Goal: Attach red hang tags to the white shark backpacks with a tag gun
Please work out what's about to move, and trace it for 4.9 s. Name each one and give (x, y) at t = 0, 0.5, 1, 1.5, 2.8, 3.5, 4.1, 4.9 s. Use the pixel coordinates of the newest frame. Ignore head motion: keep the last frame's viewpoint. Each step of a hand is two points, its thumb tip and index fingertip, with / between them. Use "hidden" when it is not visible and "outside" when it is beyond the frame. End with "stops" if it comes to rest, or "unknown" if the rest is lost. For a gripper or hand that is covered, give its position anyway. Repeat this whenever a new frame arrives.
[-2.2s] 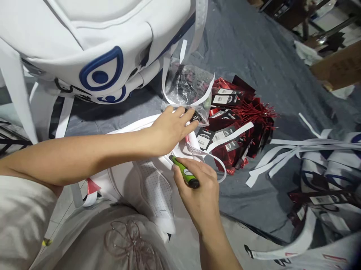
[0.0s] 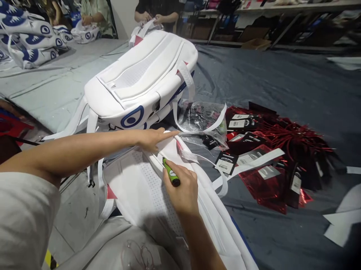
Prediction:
green pen-shaped tool: (171, 173) (169, 171) (167, 170) (168, 169) hidden (238, 160) (188, 173) (194, 169)
white shark backpack: (161, 199) (160, 196) (159, 195) (161, 194) (161, 186) (162, 205) (160, 202) (143, 188)
small black card: hidden hidden hidden hidden (206, 142) (196, 151) (170, 163) hidden
left hand: (157, 150)/(179, 131) (156, 151)/(179, 131) (156, 151)/(181, 132) (157, 149)/(180, 132) (158, 146)/(179, 133) (192, 148)/(196, 144) (148, 151)/(147, 135) (141, 154)/(147, 137)
right hand: (167, 168)/(165, 161) (162, 165)/(160, 157) (162, 166)/(159, 157) (163, 167)/(159, 157) (208, 148)/(206, 148) (211, 152)/(212, 149) (185, 171)/(177, 165) (163, 163)/(160, 164)

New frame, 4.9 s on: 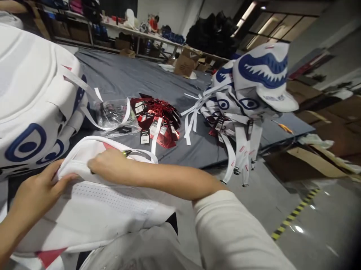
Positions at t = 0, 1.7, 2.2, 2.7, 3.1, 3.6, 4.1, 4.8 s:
green pen-shaped tool: (126, 154) hidden (178, 156) (159, 162) (143, 183) (140, 186) (155, 172) (164, 159)
white shark backpack: (96, 202) (200, 125) stops
white shark backpack: (34, 97) outside (70, 140) (97, 205) (118, 197) (122, 179) (117, 182) (107, 170)
left hand: (74, 174)/(71, 154) outside unknown

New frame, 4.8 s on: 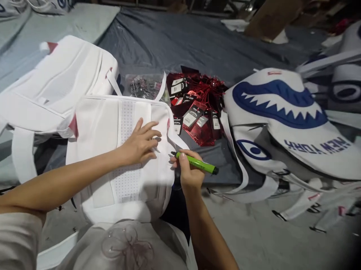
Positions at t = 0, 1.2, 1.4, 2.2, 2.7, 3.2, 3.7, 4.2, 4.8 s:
green pen-shaped tool: (196, 163) (183, 149) (182, 149) (182, 153) (182, 177) (151, 269) (141, 220) (152, 189) (145, 178)
white shark backpack: (121, 157) (120, 150) (121, 150) (124, 154) (124, 178) (125, 269) (142, 212) (141, 203) (130, 198)
left hand: (158, 155)/(153, 148) (157, 151)/(154, 152) (157, 150)/(155, 152) (159, 152)/(156, 153) (149, 146)/(147, 138) (127, 224)/(107, 214) (128, 163)/(135, 134) (128, 166)/(139, 137) (132, 158)/(144, 138)
right hand: (179, 152)/(179, 151) (166, 145)/(167, 153) (166, 145)/(167, 152) (167, 147)/(167, 154) (173, 164)/(174, 151) (131, 234)/(117, 247) (132, 201)/(123, 202) (141, 184)/(139, 171) (133, 180)/(132, 171)

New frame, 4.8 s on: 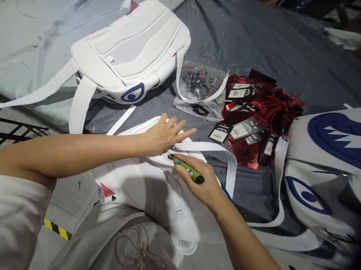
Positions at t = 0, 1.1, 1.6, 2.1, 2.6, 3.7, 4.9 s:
green pen-shaped tool: (187, 169) (179, 142) (192, 162) (179, 161) (180, 159) (179, 161) (166, 157)
white shark backpack: (158, 180) (154, 178) (152, 174) (152, 172) (152, 175) (153, 175) (165, 183)
left hand: (171, 145)/(195, 130) (167, 142)/(182, 123) (166, 145)/(183, 123) (168, 140)/(182, 123) (168, 140)/(182, 124) (169, 140)/(181, 124) (146, 138)/(171, 116)
right hand: (174, 166)/(172, 157) (171, 146)/(171, 137) (185, 159)/(180, 155) (174, 161)/(167, 156) (172, 159)/(166, 155) (171, 160)/(167, 154) (161, 157)/(156, 149)

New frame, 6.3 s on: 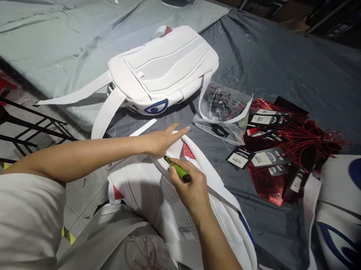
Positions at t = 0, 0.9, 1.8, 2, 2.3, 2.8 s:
green pen-shaped tool: (178, 170) (179, 171) (175, 170) (213, 172) (226, 137) hidden
white shark backpack: (175, 199) (171, 199) (166, 195) (155, 192) (164, 192) (167, 189)
small black card: hidden hidden hidden hidden (219, 129) (208, 144)
right hand: (173, 168)/(169, 161) (171, 168)/(168, 162) (169, 166)/(166, 161) (211, 162)/(201, 160) (225, 135)/(226, 133) (213, 149)/(211, 148)

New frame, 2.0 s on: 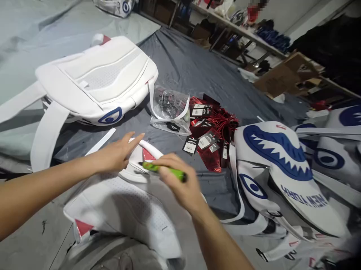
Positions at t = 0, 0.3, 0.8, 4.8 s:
green pen-shaped tool: (165, 171) (177, 131) hidden hidden
white shark backpack: (130, 202) (138, 198) (140, 195) (327, 162)
white shark backpack: (97, 79) (97, 79) (97, 79) (107, 173)
small black card: hidden (171, 126) (166, 140) hidden
left hand: (124, 159)/(141, 134) (123, 158)/(142, 135) (123, 157)/(141, 134) (137, 194)/(132, 182)
right hand: (161, 163)/(154, 162) (176, 130)/(176, 129) (171, 144)/(169, 143) (210, 185)/(205, 175)

